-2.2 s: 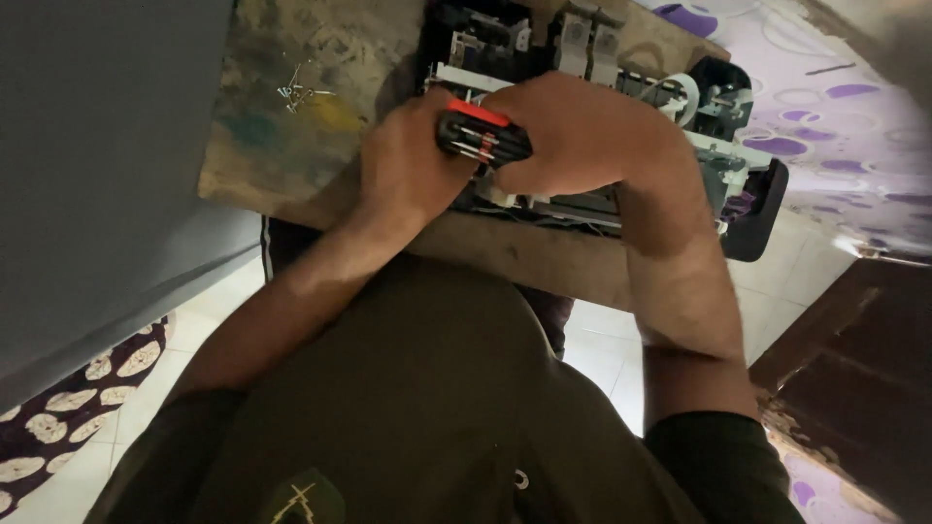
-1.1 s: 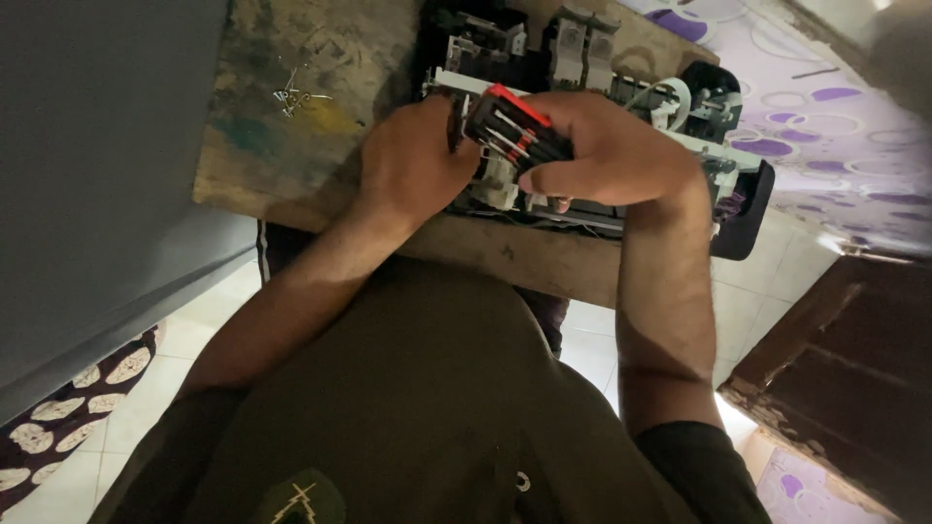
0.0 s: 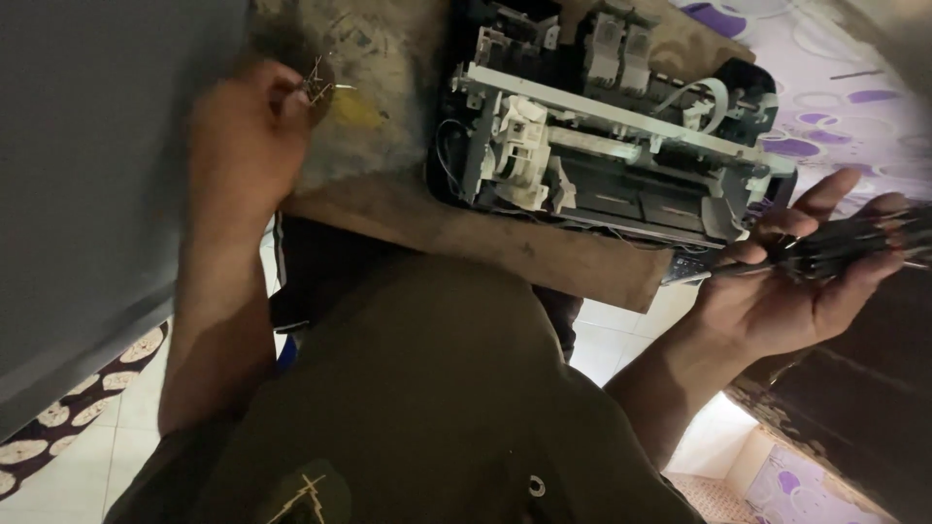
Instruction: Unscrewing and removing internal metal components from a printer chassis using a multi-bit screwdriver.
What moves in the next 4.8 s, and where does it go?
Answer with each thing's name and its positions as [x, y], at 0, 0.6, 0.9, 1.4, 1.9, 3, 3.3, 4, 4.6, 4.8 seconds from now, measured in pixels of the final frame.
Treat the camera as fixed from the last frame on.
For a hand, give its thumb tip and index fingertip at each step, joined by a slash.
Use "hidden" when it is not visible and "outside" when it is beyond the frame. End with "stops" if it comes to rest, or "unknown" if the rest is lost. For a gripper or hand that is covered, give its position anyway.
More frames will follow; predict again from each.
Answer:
black and red multi-bit screwdriver: [837, 247] [794, 236] [792, 234] [785, 229] [784, 233] [772, 225] [773, 230] [781, 232] [748, 158] [687, 100]
left hand: [298, 98]/[304, 92] [288, 101]/[303, 69] [297, 99]/[302, 80] [293, 98]/[295, 100] [295, 104]/[292, 85] [296, 107]/[285, 103] [292, 105]/[290, 104] [292, 95]/[283, 95] [422, 112]/[430, 91] [455, 126]/[463, 100]
right hand: [888, 265]/[897, 203] [848, 251]/[849, 197] [840, 243]/[847, 193] [836, 237]/[835, 181] [829, 240]/[827, 190] [816, 234]/[814, 178] [817, 235]/[813, 185] [817, 242]/[812, 193] [809, 182]/[823, 115] [673, 109]/[734, 49]

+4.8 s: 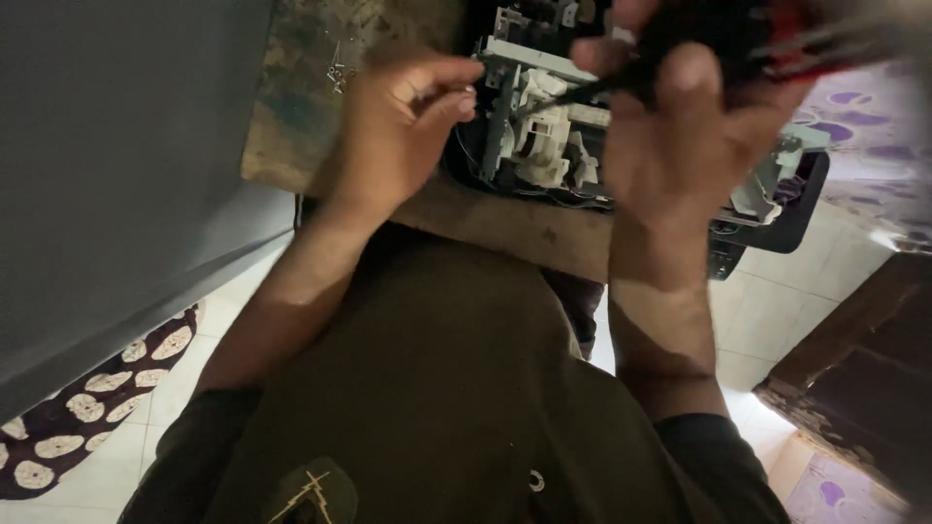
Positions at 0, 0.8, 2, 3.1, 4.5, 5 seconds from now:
black and red multi-bit screwdriver: [706, 44] [660, 29] [577, 14] [565, 14] [544, 34] [546, 43]
left hand: [470, 97]/[478, 69] [513, 108]/[512, 98] [531, 65]/[520, 77] [529, 45]/[544, 16] [524, 71]/[509, 75] [522, 76]/[515, 70]
right hand: [692, 53]/outside [618, 35]/outside [520, 28]/outside [509, 23]/[520, 2] unknown

